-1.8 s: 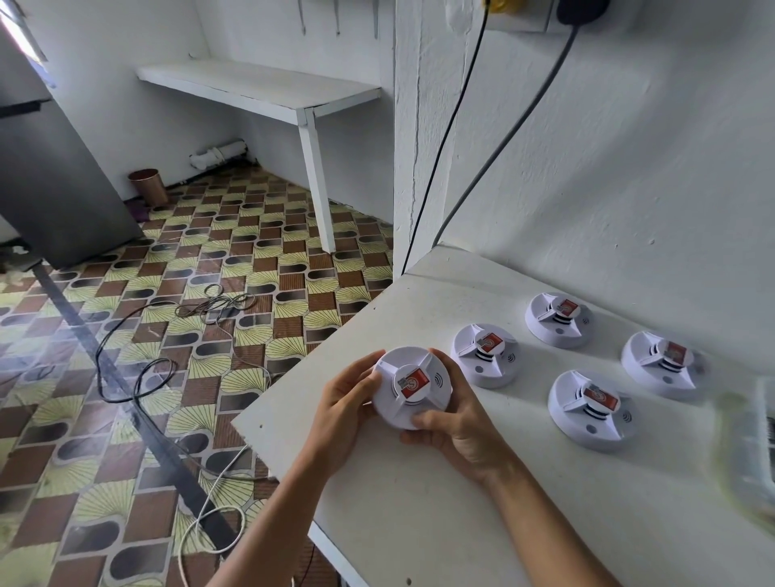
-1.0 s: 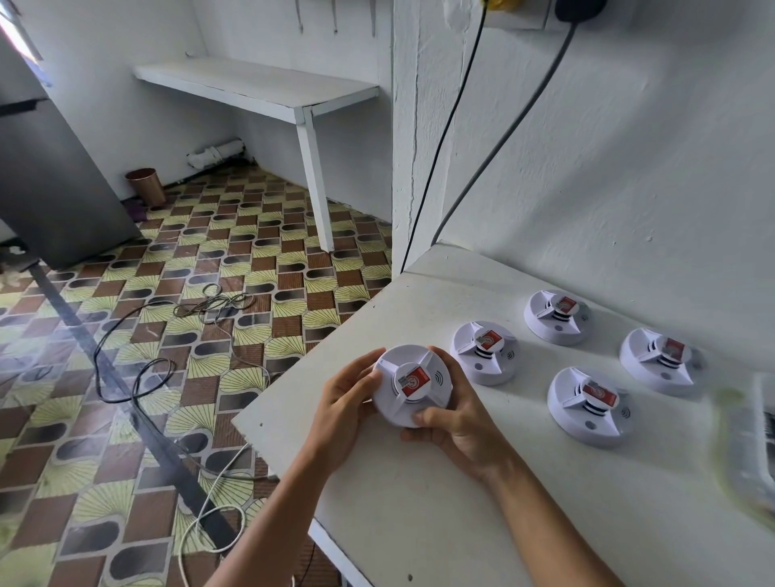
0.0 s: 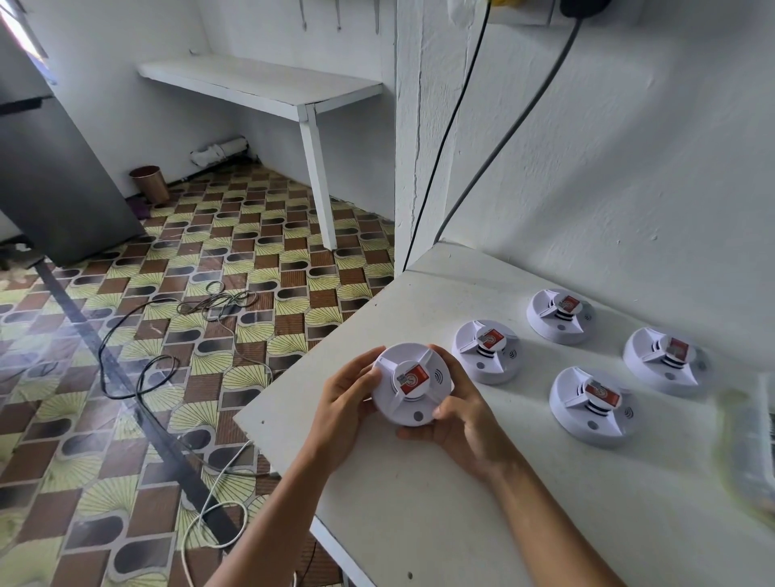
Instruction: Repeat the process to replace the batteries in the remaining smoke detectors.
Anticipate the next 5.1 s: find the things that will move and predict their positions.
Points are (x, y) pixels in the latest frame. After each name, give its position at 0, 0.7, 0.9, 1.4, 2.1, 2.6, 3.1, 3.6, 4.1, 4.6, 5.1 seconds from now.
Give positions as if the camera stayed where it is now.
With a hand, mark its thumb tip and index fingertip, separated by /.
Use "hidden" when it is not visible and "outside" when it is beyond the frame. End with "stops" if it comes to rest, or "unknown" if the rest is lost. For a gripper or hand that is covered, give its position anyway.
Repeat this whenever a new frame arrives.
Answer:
right hand: (429, 417)/(417, 353) (408, 418)/(416, 355) (408, 417)/(416, 355) (408, 418)/(415, 353) (409, 415)/(414, 355) (408, 417)/(413, 355) (410, 418)/(414, 355) (424, 395)/(412, 353) (449, 369)/(410, 352) (455, 372)/(412, 352) (457, 370)/(408, 352)

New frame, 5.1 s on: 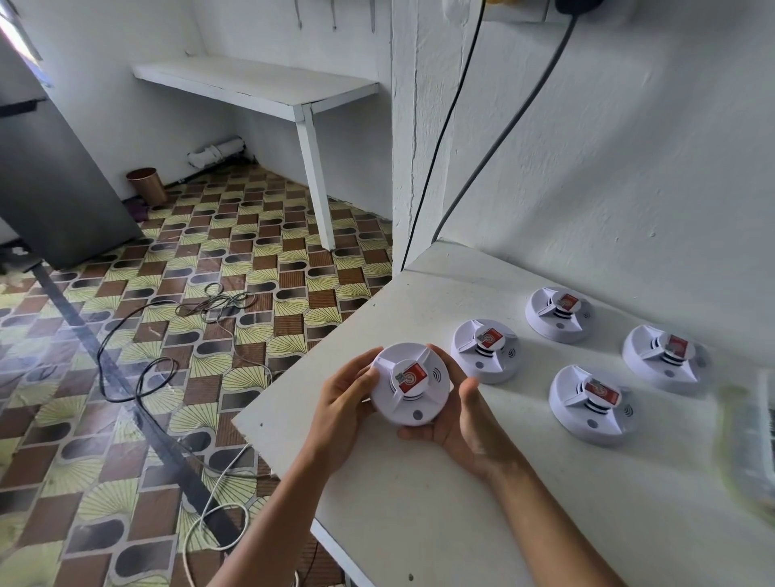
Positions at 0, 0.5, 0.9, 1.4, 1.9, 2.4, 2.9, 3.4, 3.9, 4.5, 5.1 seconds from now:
white round smoke detector: (411, 384) (410, 383) (411, 384) (410, 383) (410, 383) (410, 383) (410, 383) (418, 363) (499, 271) (487, 280) (480, 278)
left hand: (376, 370)/(388, 352) (377, 370)/(388, 352) (376, 371)/(388, 352) (377, 371)/(387, 352) (376, 371)/(387, 353) (376, 372)/(387, 354) (378, 372)/(386, 355) (404, 362)/(398, 326) (520, 297)/(509, 247) (494, 302)/(493, 269) (571, 320)/(584, 281)
right hand: (455, 370)/(406, 352) (456, 368)/(408, 353) (457, 368)/(409, 352) (457, 365)/(411, 350) (488, 348)/(415, 347) (491, 354)/(419, 349) (486, 349)/(417, 348) (485, 338)/(425, 328) (552, 250)/(522, 253) (536, 328)/(552, 288) (585, 289)/(605, 269)

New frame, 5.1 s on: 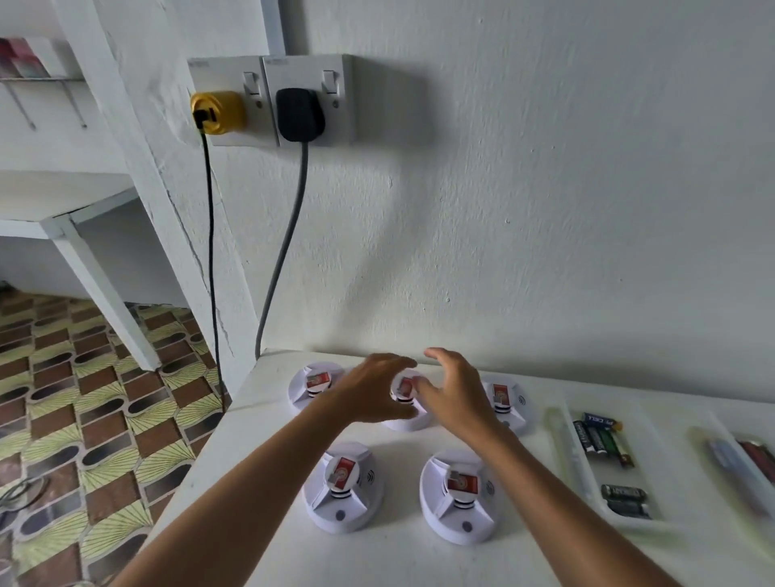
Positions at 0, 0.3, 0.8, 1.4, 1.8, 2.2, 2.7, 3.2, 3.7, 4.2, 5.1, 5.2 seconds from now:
white round smoke detector: (409, 398) (427, 381) (407, 388) (405, 411) (408, 423) (415, 433) (403, 431) (403, 438) (405, 436) (397, 430) (367, 397) (360, 394)
white mounting plate: hidden hidden (421, 386) (420, 408) (423, 419) (427, 432) (414, 430) (415, 436) (418, 431) (419, 413) (428, 403) (427, 401)
left hand: (416, 406)/(414, 358) (451, 390)/(438, 359) (396, 362)/(432, 350) (399, 382)/(437, 384) (417, 400)/(433, 378) (417, 405)/(442, 415) (390, 399)/(444, 399) (393, 402)/(439, 414) (395, 394)/(424, 413) (393, 392)/(418, 404) (358, 363)/(379, 368) (345, 361)/(366, 365)
right hand: (415, 375)/(425, 346) (458, 383)/(461, 364) (408, 407)/(431, 367) (410, 439)/(428, 393) (403, 472)/(421, 398) (415, 489)/(427, 411) (405, 461)/(417, 402) (403, 465)/(421, 409) (403, 451)/(422, 400) (402, 440)/(407, 398) (437, 362)/(416, 358) (418, 357)/(406, 356)

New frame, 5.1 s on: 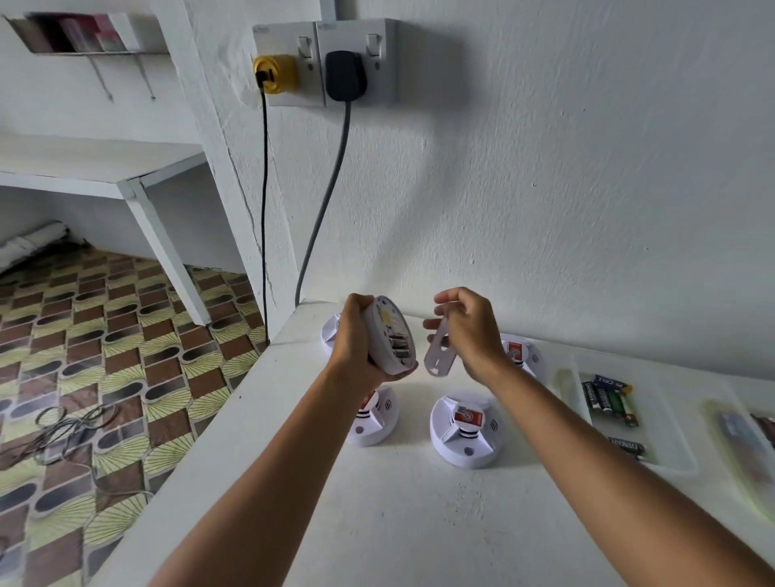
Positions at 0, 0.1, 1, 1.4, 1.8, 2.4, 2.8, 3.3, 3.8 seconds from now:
white round smoke detector: (387, 335) (382, 332) (459, 330) (756, 364) outside outside outside outside outside
white mounting plate: (442, 345) (441, 345) (432, 355) stops
black AA battery: (401, 352) (394, 350) (474, 346) outside outside outside outside (768, 468) (763, 465)
black AA battery: (397, 343) (390, 340) (476, 336) outside outside outside outside outside outside
left hand: (381, 301)/(400, 311) (370, 299)/(389, 308) (444, 300)/(470, 306) (735, 329)/(771, 347) outside outside outside outside (772, 355)/outside
right hand: (453, 310)/(434, 305) (437, 305)/(425, 304) (501, 334)/(495, 331) (769, 389)/(760, 382) outside outside outside (766, 442)/(760, 431) outside

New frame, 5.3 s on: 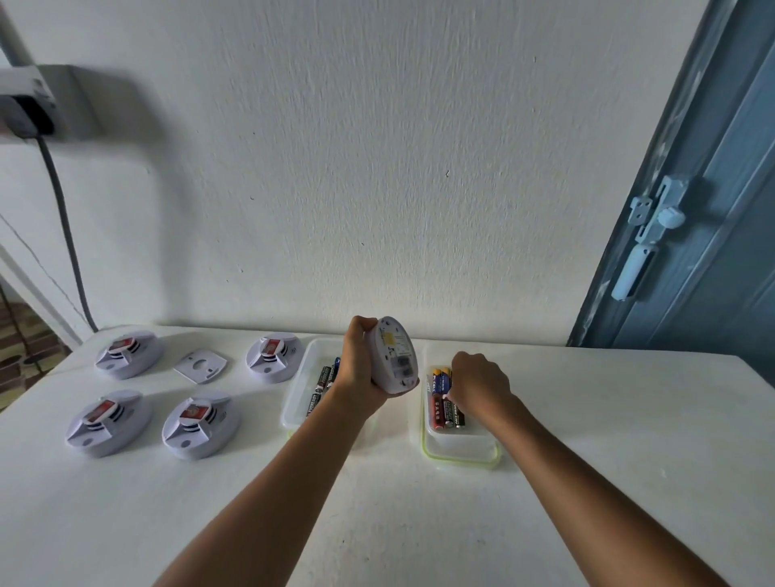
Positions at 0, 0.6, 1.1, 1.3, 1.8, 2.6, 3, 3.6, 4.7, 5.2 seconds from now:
white round smoke detector: (392, 355) (294, 337) (268, 344) (261, 338) (257, 333) (252, 316) (259, 313) (260, 339) (259, 333) (257, 327)
black AA battery: (459, 415) (442, 414) (425, 413) stops
black AA battery: (335, 414) (335, 414) (314, 381) (312, 349) (289, 333) (261, 330) (260, 329) (260, 353) (261, 350) (264, 339)
black AA battery: (314, 404) (314, 404) (314, 404) (314, 404) (314, 404) (314, 404) (314, 404) (316, 415) (267, 341) (265, 330)
left hand: (379, 326)/(400, 331) (277, 310)/(302, 309) (253, 318)/(282, 318) (236, 316)/(274, 309) (226, 312)/(273, 301) (221, 298)/(260, 278) (224, 294)/(268, 278) (243, 315)/(268, 316) (239, 312)/(267, 315) (234, 307)/(269, 306)
right hand: (461, 383)/(462, 374) (348, 370)/(337, 376) (325, 382)/(312, 379) (320, 348)/(315, 339) (309, 335)/(302, 328) (287, 314)/(288, 312) (307, 340)/(288, 315) (318, 390)/(324, 379) (275, 341)/(268, 341) (247, 338)/(277, 322)

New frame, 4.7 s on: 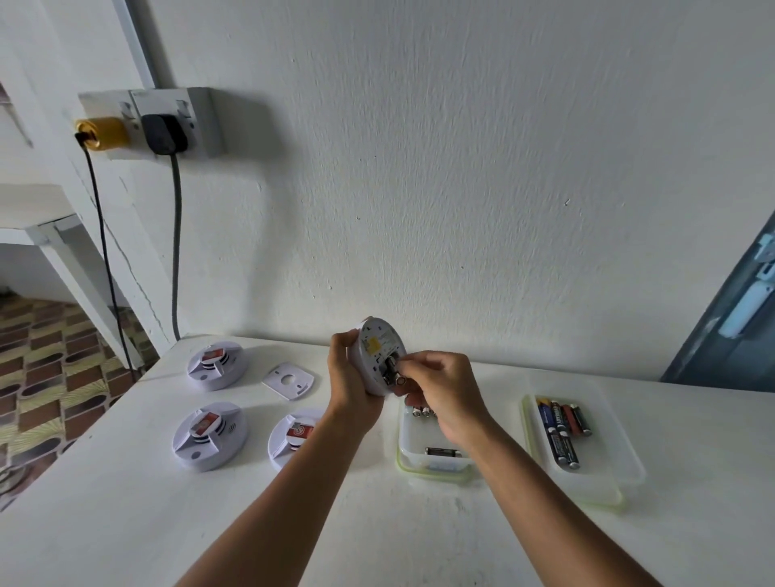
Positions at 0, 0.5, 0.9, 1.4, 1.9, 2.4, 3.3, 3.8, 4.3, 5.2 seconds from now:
white round smoke detector: (379, 356) (378, 349) (384, 341) (391, 353) (378, 360) (214, 381) (201, 366) (209, 364) (207, 358) (258, 366)
white mounting plate: (288, 380) (288, 380) (288, 380) (288, 380) (288, 380) (288, 380) (229, 349) (207, 361) (209, 355) (259, 366)
black AA battery: (391, 374) (395, 363) (402, 353) (399, 375) (386, 381) (230, 393) (215, 380) hidden hidden hidden
black AA battery: (390, 364) (389, 354) (394, 346) (388, 365) (373, 372) (214, 384) (188, 371) hidden hidden hidden
left hand: (359, 333)/(388, 338) (356, 328)/(389, 329) (356, 320)/(395, 308) (365, 325)/(410, 324) (352, 334)/(394, 329) (190, 359)/(223, 351) (180, 342)/(217, 337) (191, 339)/(227, 337) (193, 348)/(220, 333) (235, 337)/(240, 335)
right hand: (398, 365)/(393, 365) (376, 361)/(399, 346) (377, 355)/(410, 333) (395, 362)/(398, 318) (381, 360)/(385, 324) (296, 367)/(286, 365) (215, 352)/(241, 322) (187, 373)/(206, 340) (204, 335)/(222, 326) (306, 325)/(271, 356)

